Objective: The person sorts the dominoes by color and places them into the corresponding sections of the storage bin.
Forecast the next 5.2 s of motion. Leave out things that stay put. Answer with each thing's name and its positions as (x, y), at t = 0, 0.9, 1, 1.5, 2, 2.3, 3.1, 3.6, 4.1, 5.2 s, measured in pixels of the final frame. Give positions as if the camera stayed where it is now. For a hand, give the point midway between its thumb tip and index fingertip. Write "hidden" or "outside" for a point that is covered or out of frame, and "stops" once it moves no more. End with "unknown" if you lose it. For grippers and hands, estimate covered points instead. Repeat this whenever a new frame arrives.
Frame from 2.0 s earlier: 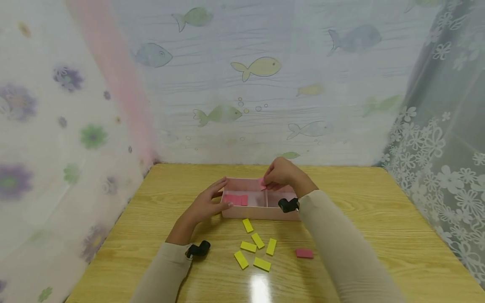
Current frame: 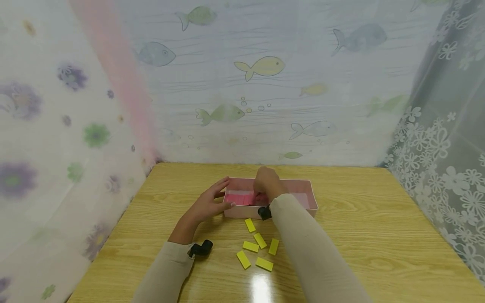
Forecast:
right hand: (254, 193) (240, 177) (239, 178) (236, 182) (236, 184) (235, 185) (239, 185) (249, 190) (262, 200) (301, 241)

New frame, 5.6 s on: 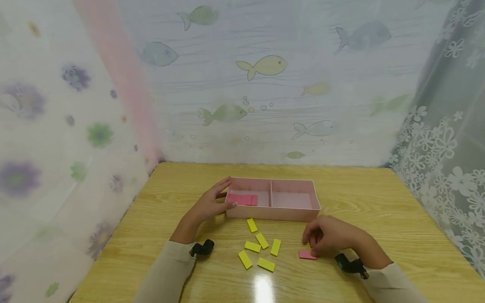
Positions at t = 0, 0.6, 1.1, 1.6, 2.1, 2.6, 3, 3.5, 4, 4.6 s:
pink domino: (308, 254) (293, 249) (292, 247) (287, 231) (278, 206) (268, 193) (260, 193) (260, 195) (260, 197) (260, 201)
right hand: (307, 248) (290, 248) (292, 249) (286, 233) (277, 208) (265, 195) (258, 194) (258, 196) (258, 198) (258, 189)

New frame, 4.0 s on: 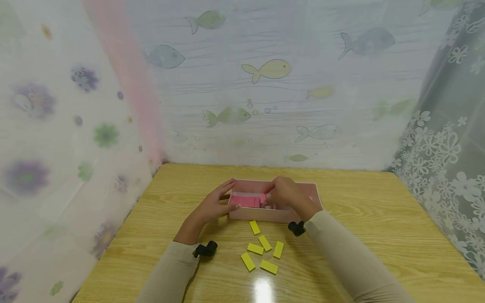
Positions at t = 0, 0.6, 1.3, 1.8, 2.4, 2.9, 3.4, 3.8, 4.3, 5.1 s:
right hand: (261, 200) (261, 191) (248, 183) (242, 189) (240, 190) (239, 191) (238, 195) (239, 194) (255, 185) (298, 185)

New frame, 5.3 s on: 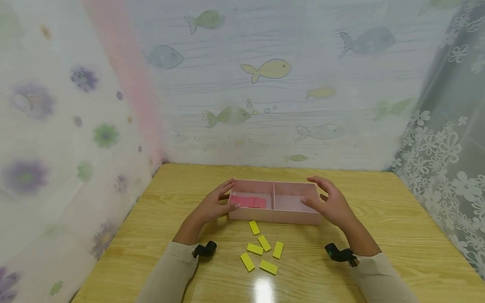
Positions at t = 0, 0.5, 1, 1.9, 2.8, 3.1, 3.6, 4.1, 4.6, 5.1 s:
left hand: (235, 193) (235, 193) (235, 193) (234, 193) (236, 240) (240, 249) (243, 252) (244, 254) stops
right hand: (302, 188) (306, 194) stops

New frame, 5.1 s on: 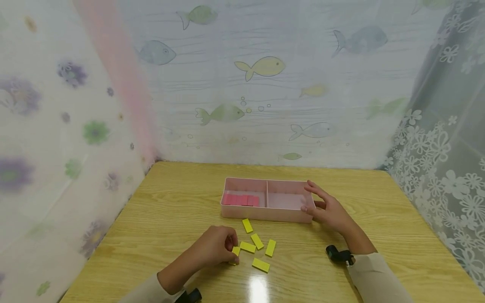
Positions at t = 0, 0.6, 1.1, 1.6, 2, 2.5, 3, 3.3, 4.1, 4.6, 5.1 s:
yellow domino: (235, 255) (234, 256) (237, 256) (245, 247) (250, 233) (257, 218) (263, 199) (268, 192) (287, 183) (296, 184) (301, 192)
left hand: (235, 256) (235, 256) (238, 253) (244, 243) (248, 230) (253, 213) (259, 196) (263, 189) (285, 182) (294, 184) (297, 192)

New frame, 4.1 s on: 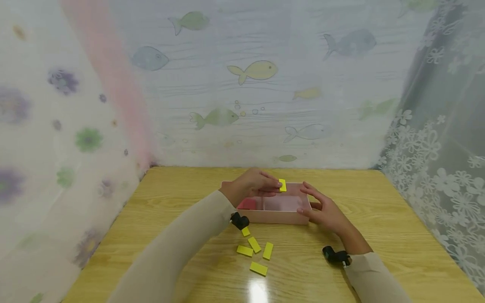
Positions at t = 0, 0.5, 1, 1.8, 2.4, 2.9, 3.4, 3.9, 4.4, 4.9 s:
yellow domino: (282, 185) (291, 186) (297, 194) (301, 200) (302, 204) stops
left hand: (280, 184) (289, 186) (293, 194) (296, 200) (294, 190) (294, 182) (295, 184) (293, 186) (293, 185) (289, 175)

